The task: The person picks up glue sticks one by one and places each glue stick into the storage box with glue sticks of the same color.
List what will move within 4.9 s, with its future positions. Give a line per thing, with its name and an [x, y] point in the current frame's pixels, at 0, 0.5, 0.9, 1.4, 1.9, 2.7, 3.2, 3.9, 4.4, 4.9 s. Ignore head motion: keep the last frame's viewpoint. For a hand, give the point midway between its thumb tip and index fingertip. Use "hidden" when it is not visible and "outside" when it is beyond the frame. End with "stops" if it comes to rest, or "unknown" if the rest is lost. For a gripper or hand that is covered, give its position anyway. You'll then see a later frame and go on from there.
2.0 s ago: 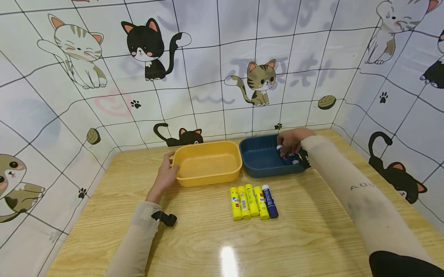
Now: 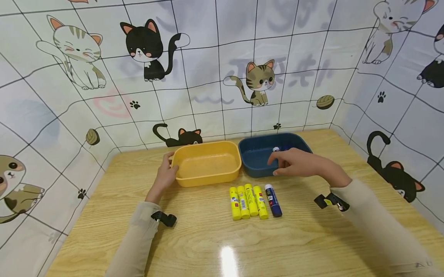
right hand: [274, 170] [271, 184] [269, 188] [269, 192] [269, 196] [271, 197] [271, 197] [272, 196] [272, 196] [271, 192]

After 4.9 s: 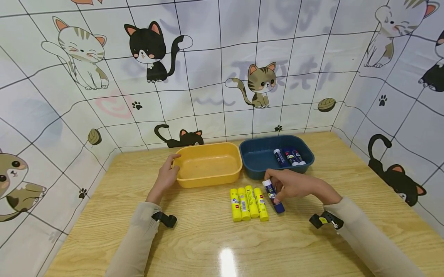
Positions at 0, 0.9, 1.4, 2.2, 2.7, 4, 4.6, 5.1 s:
blue glue stick: [273, 196] [272, 188] [272, 177] [272, 158] [274, 150] [274, 153] [276, 157] [275, 158]
right hand: [272, 193] [271, 184] [270, 172] [270, 153] [272, 145] [272, 149] [274, 152] [274, 152]

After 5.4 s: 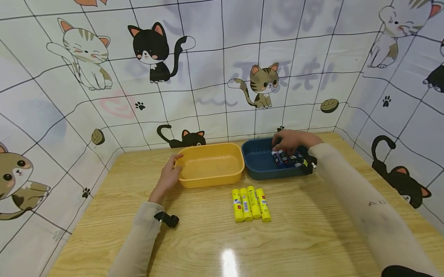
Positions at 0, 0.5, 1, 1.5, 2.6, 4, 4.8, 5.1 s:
right hand: [276, 147] [271, 153] [268, 181] [266, 194] [262, 199] [264, 199] [265, 195] [263, 193]

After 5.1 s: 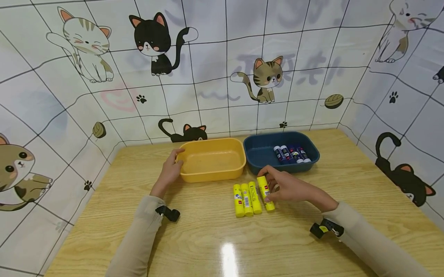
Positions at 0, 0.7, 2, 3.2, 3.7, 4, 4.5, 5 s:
yellow glue stick: [266, 193] [261, 183] [238, 151] [233, 145] [232, 152] [232, 155] [235, 160] [236, 163]
right hand: [264, 189] [258, 178] [236, 145] [232, 139] [231, 147] [230, 150] [233, 154] [234, 156]

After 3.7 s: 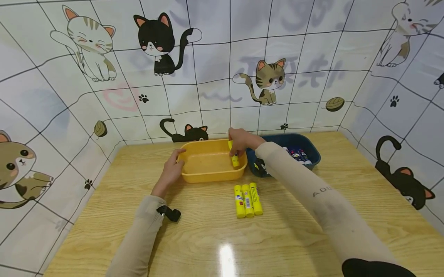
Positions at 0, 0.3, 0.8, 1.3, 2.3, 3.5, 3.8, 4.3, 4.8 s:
yellow glue stick: [234, 153] [233, 156] [236, 161] [237, 164] [239, 160] stops
right hand: [232, 148] [232, 151] [235, 155] [235, 157] [237, 154] [259, 190] [258, 192] stops

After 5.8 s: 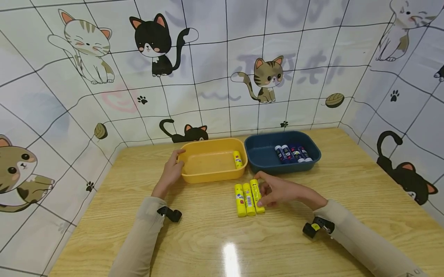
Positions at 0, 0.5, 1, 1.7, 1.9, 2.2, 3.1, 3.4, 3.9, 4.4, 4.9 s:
yellow glue stick: [257, 196] [259, 192] [259, 189] [255, 181] [250, 177] [246, 171] [236, 150] [232, 147] [227, 143] [225, 144] [227, 151]
right hand: [258, 192] [259, 190] [260, 186] [254, 176] [250, 172] [246, 165] [236, 146] [232, 143] [226, 139] [225, 139] [226, 144]

